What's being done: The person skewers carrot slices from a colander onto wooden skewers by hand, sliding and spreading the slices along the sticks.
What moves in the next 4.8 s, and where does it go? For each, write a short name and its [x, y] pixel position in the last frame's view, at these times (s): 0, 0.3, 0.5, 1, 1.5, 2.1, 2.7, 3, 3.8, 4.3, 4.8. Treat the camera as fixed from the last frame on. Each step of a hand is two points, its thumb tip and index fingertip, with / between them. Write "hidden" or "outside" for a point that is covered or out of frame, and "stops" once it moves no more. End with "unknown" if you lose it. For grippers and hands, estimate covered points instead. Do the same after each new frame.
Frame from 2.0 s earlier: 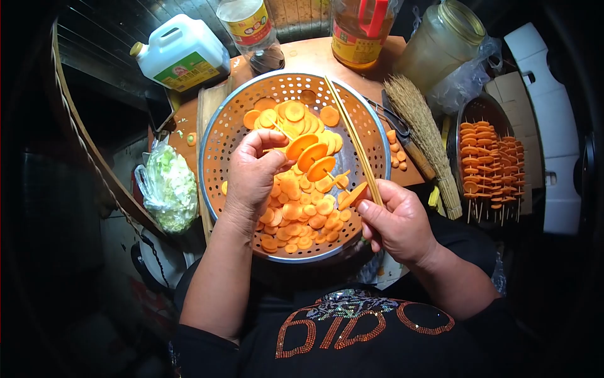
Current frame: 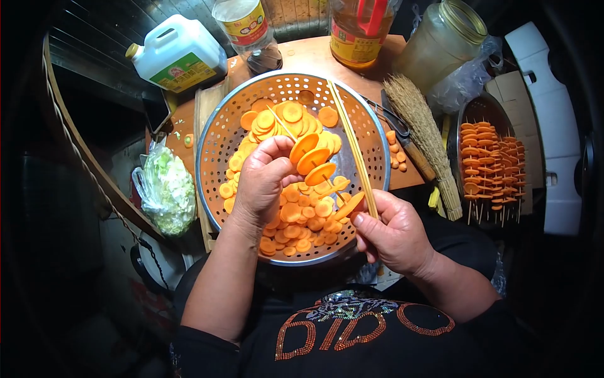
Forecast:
wooden skewer threaded with carrot slices: [320, 173] [320, 173] [321, 175] [323, 175] [323, 176] [319, 184] [319, 183] [319, 183] [320, 183] [318, 187] [327, 175]
bunch of bare wooden skewers: hidden [352, 150] [351, 152] [353, 155] [353, 156] [346, 163] [346, 162] [346, 162] [346, 164] [342, 168] [357, 155]
left hand: [293, 160]/[299, 143] [300, 162]/[304, 146] [305, 166]/[311, 151] [307, 166]/[312, 152] [308, 165]/[313, 149] [323, 165]/[322, 153] [324, 166]/[321, 154] [324, 165]/[321, 154] [323, 165]/[323, 156] [325, 172]/[329, 167] [311, 160]/[316, 153]

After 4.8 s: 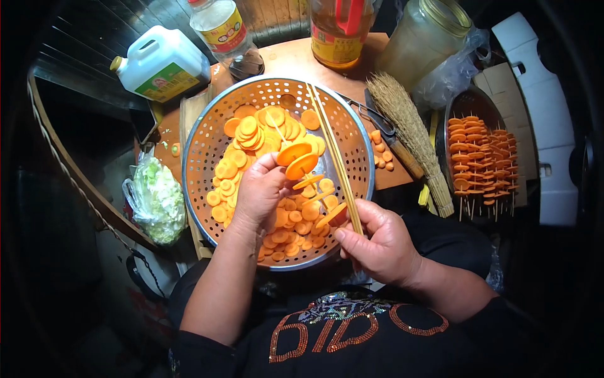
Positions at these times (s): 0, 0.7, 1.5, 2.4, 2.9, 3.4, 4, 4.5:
wooden skewer threaded with carrot slices: [308, 180] [305, 175] [289, 200] [287, 197] [291, 185] [299, 179] [274, 203] [275, 202]
bunch of bare wooden skewers: [336, 159] [336, 158] [315, 177] [310, 174] [316, 164] [327, 156] [301, 181] [300, 183]
round carrot slice: hidden hidden hidden [260, 159] [264, 154] [274, 147] [248, 179] [248, 181]
left hand: [292, 166]/[297, 158] [255, 175]/[256, 171] [252, 168]/[248, 165] [253, 166]/[249, 158] [248, 166]/[248, 157] [246, 207]/[239, 196] [221, 158]/[219, 151] [220, 160]/[215, 153]
right hand: [338, 232]/[334, 223] [335, 219]/[335, 216] [329, 241]/[325, 236] [327, 239]/[322, 235] [329, 228]/[326, 226] [335, 222]/[334, 220] [323, 244]/[318, 240] [323, 246]/[317, 241]

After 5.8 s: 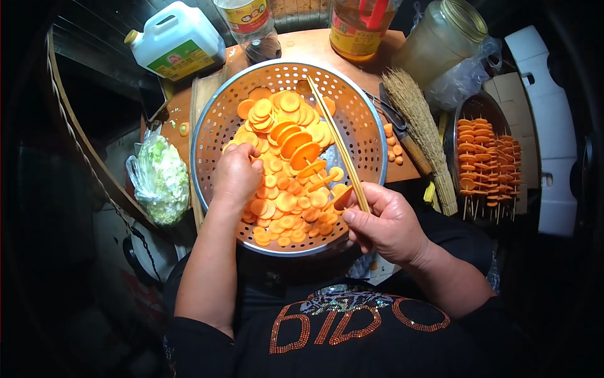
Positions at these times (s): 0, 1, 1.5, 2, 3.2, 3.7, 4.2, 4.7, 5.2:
wooden skewer threaded with carrot slices: hidden [287, 179] [288, 180] [291, 183] [295, 175] [298, 179] stops
round carrot slice: hidden [265, 157] [268, 158] [272, 160] [277, 151] [283, 155] stops
round carrot slice: hidden [257, 151] [260, 154] [264, 155] [270, 144] [278, 147] stops
round carrot slice: hidden [239, 131] [243, 131] [252, 135] [264, 137] [273, 142] stops
left hand: [256, 165]/[252, 152] [235, 134]/[231, 128] [240, 138]/[236, 131] [248, 142]/[243, 136] [263, 142]/[260, 135] [268, 147]/[269, 140] [272, 148]/[274, 142] stops

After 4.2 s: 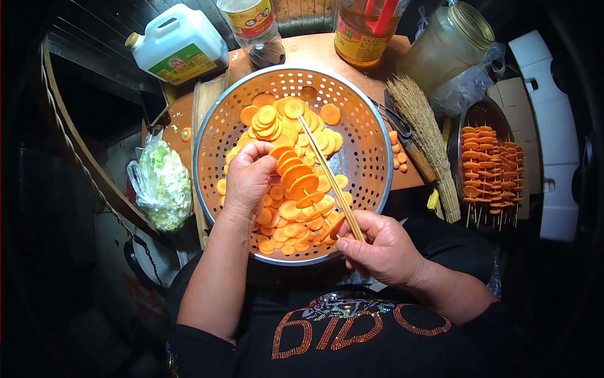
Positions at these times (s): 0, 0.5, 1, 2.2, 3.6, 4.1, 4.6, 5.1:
wooden skewer threaded with carrot slices: [306, 191] [306, 192] [305, 192] [302, 193] [317, 327] [475, 271] [518, 181] [504, 175]
bunch of bare wooden skewers: [330, 177] [329, 180] [328, 181] [328, 182] [350, 334] [494, 293] [533, 188] [515, 181]
round carrot slice: [290, 167] [291, 168] [290, 168] [289, 167] [302, 334] hidden hidden hidden
round carrot slice: [285, 159] [287, 160] [285, 160] [284, 158] [294, 331] hidden hidden hidden
round carrot slice: [281, 152] [281, 153] [280, 152] [279, 150] [283, 307] hidden hidden hidden
left hand: [277, 157]/[278, 151] [277, 156]/[278, 151] [276, 156]/[278, 151] [274, 155]/[276, 148] [282, 319]/[274, 300] [236, 341]/[227, 333] [236, 336]/[230, 332] [233, 339]/[227, 338]

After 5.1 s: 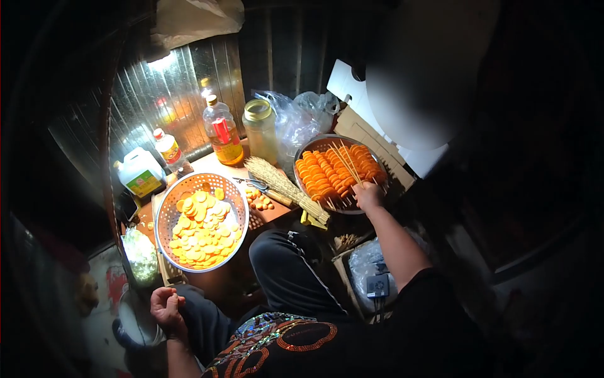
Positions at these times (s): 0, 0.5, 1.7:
bunch of bare wooden skewers: [348, 164] [215, 297] [213, 331]
left hand: [172, 295]/[168, 291] [215, 300]/[216, 284] [225, 327]/[227, 326]
right hand: [355, 187]/[356, 192] [250, 307]/[254, 310] unknown

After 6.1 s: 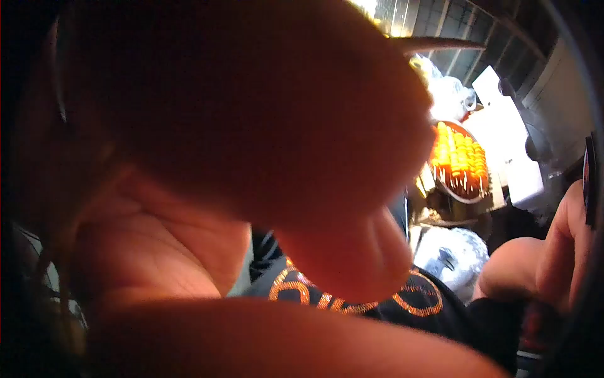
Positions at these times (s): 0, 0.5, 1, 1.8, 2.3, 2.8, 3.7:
bunch of bare wooden skewers: hidden hidden [296, 63] [278, 152] [297, 122] [311, 107] [345, 83]

